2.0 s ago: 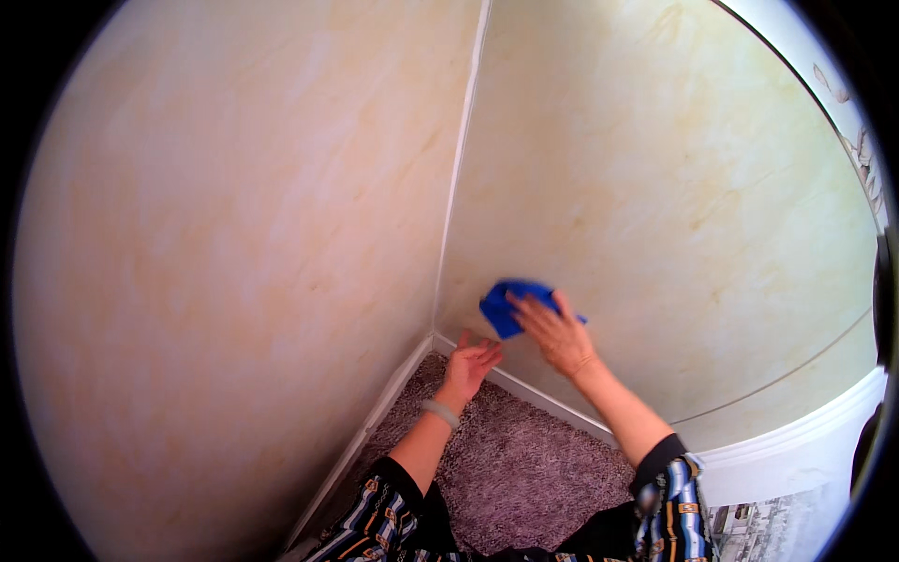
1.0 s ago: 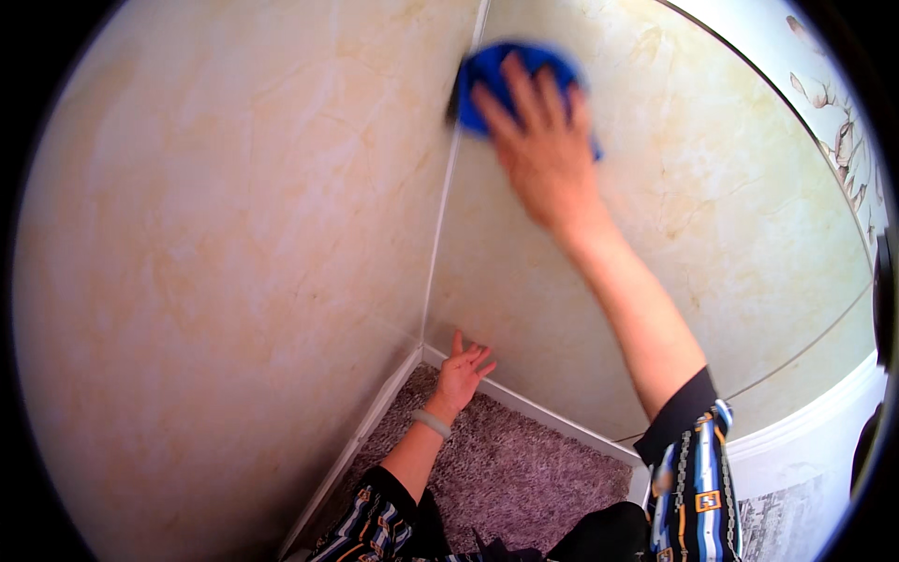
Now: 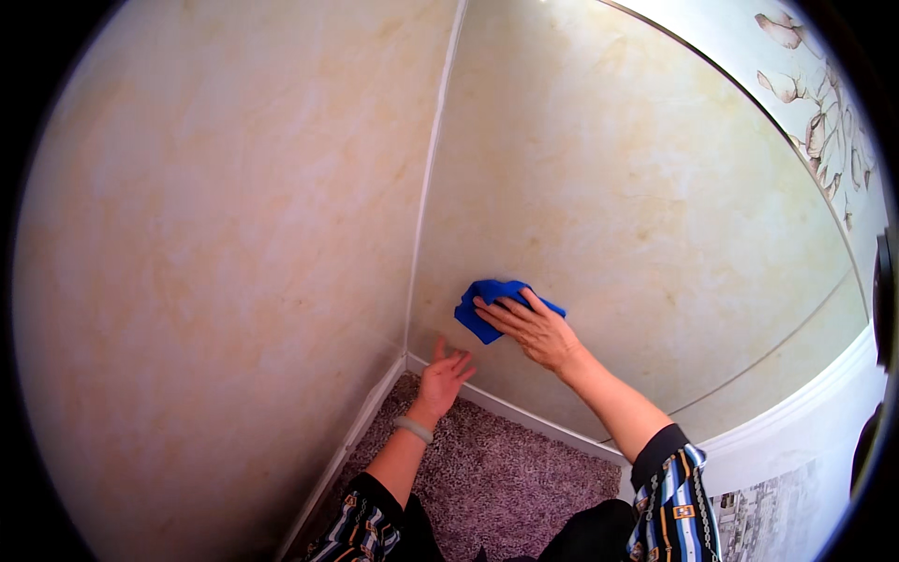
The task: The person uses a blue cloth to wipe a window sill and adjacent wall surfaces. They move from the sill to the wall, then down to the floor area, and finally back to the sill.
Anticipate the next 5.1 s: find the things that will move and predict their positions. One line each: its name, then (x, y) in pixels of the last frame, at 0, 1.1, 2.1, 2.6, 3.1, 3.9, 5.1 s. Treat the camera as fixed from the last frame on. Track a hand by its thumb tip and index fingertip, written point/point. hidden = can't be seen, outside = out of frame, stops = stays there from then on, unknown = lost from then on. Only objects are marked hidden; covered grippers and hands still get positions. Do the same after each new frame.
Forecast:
blue cloth: (497, 308) (621, 91) (511, 260) (620, 170) (554, 229) (721, 164) (662, 241)
left hand: (451, 359)/(443, 338) (434, 355)/(436, 341) (434, 357)/(438, 346) (522, 333)/(515, 290) (577, 251)/(573, 204) (740, 212)/(765, 177) (663, 285)/(693, 267)
right hand: (521, 328)/(482, 304) (584, 126)/(594, 69) (518, 293)/(493, 260) (574, 209)/(600, 155) (577, 320)/(576, 286) (600, 362)/(607, 330) (608, 385)/(624, 361)

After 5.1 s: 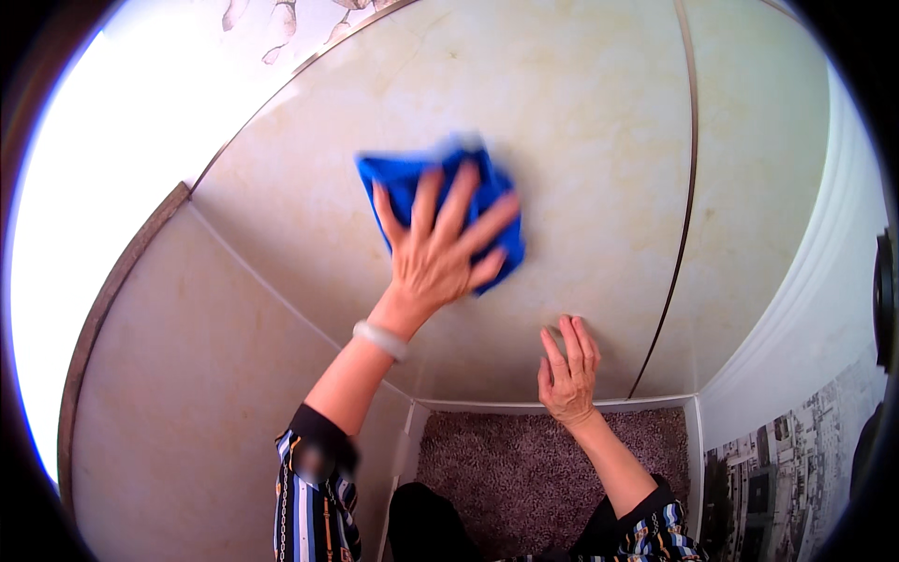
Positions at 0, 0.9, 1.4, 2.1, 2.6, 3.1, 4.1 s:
blue cloth: (442, 211) (660, 213) (475, 308) (560, 312) (648, 312) (690, 59) (699, 273)
left hand: (499, 243)/(509, 197) (671, 283)/(715, 242) (477, 342)/(512, 337) (558, 349)/(595, 341) (629, 346)/(672, 335) (746, 112)/(764, 60) (674, 318)/(722, 308)
right hand: (556, 360)/(547, 331) (562, 368)/(552, 351) (547, 383)/(541, 376) (550, 406)/(548, 398) (547, 416)/(549, 406) (560, 415)/(564, 406) (679, 325)/(687, 316)

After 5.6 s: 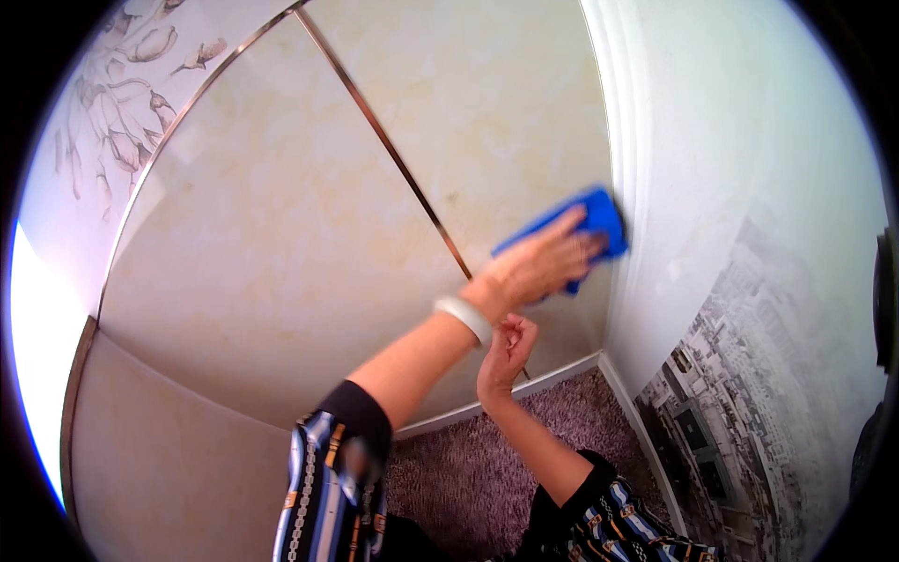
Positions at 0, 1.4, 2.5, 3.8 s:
blue cloth: (573, 239) (566, 367) (501, 336) (576, 161)
left hand: (555, 280)/(584, 255) (468, 283)/(493, 247) (464, 290)/(490, 248) (454, 288)/(474, 246)
right hand: (499, 326)/(510, 317) (595, 343)/(603, 348) (504, 331)/(518, 314) (536, 188)/(560, 138)

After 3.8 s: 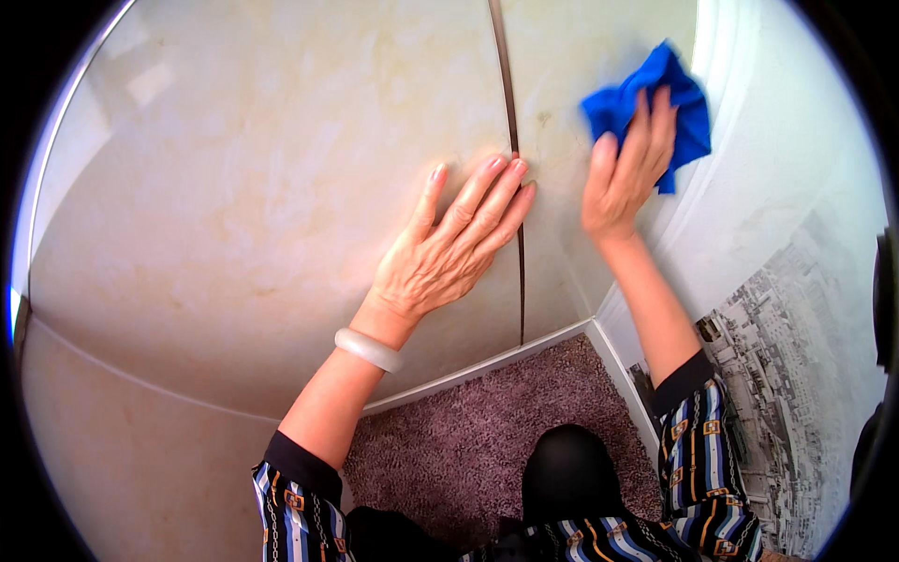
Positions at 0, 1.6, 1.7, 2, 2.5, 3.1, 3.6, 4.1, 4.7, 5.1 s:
blue cloth: (650, 118) (493, 101) (490, 140) (516, 335) (357, 307) (249, 297) (400, 361) (263, 378) (177, 296) (363, 334)
left hand: (486, 236)/(527, 187) (417, 302)/(435, 268) (398, 323)/(407, 291) (382, 418)/(355, 396) (378, 411)/(338, 403) (368, 410)/(338, 403) (368, 407)/(345, 399) (353, 415)/(332, 409) (356, 412)/(338, 403) (358, 412)/(341, 401)
right hand: (601, 135)/(635, 91) (444, 164)/(443, 99) (442, 202)/(437, 147) (528, 347)/(492, 345) (357, 335)/(315, 337) (284, 332)/(231, 335) (420, 361)/(386, 375) (293, 381)/(256, 388) (208, 339)/(160, 332) (383, 342)/(337, 352)

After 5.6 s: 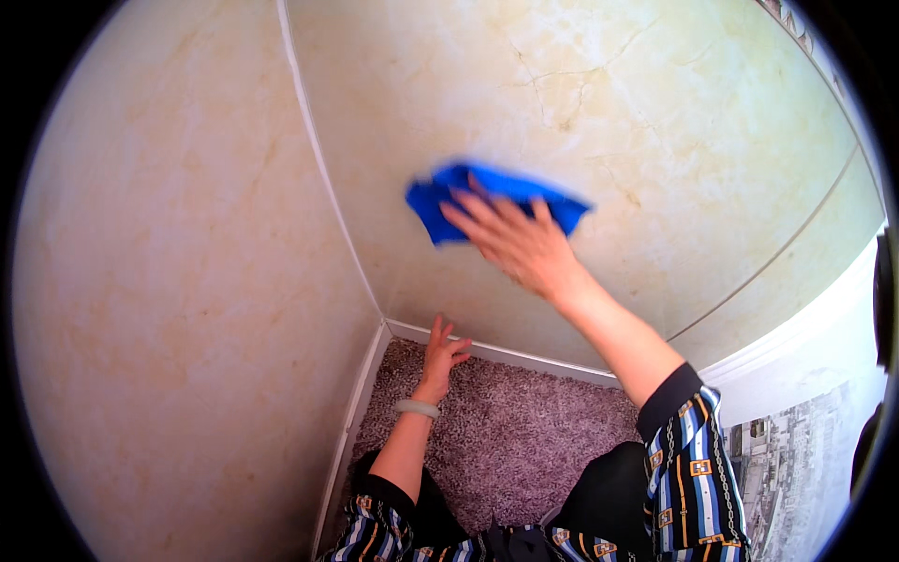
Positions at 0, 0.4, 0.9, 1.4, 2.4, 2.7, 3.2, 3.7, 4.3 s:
blue cloth: (489, 202) (699, 167) (622, 266) (653, 275) (797, 265) (771, 310) (823, 294) (777, 316) (776, 290)
left hand: (465, 339)/(443, 317) (465, 337)/(442, 313) (470, 336)/(439, 310) (593, 277)/(601, 231) unknown
right hand: (499, 238)/(463, 207) (645, 191)/(660, 144) (604, 283)/(597, 256) (634, 284)/(638, 252) (764, 269)/(800, 263) (745, 303)/(771, 314) (801, 293)/(825, 295) (755, 308)/(779, 312) (745, 283)/(774, 264)

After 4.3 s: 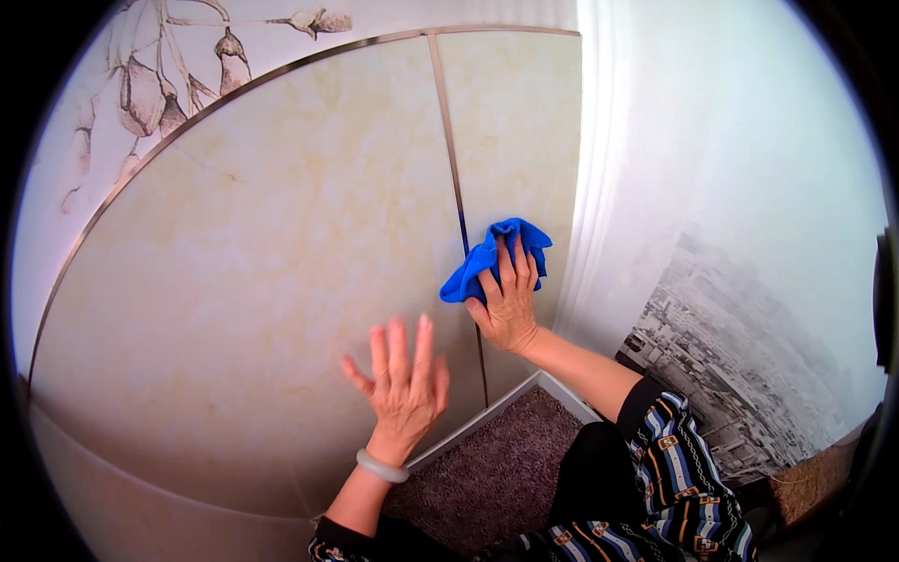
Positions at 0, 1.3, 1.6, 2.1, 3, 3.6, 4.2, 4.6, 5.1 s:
blue cloth: (497, 261) (563, 284) (615, 79) (577, 319) (642, 93) (644, 98) (692, 99) (636, 253) (619, 42)
left hand: (426, 362)/(414, 322) (469, 230)/(467, 167) (469, 228)/(468, 166) (475, 227)/(475, 166) (469, 226)/(468, 166) (468, 228)/(470, 167) (625, 298)/(579, 239) (629, 312)/(590, 254) (627, 319)/(586, 264)
right hand: (462, 292)/(471, 248) (580, 305)/(561, 277) (594, 135)/(594, 89) (593, 334)/(567, 313) (613, 142)/(606, 89) (618, 150)/(609, 99) (673, 153)/(668, 97) (644, 280)/(625, 240) (611, 103)/(593, 56)

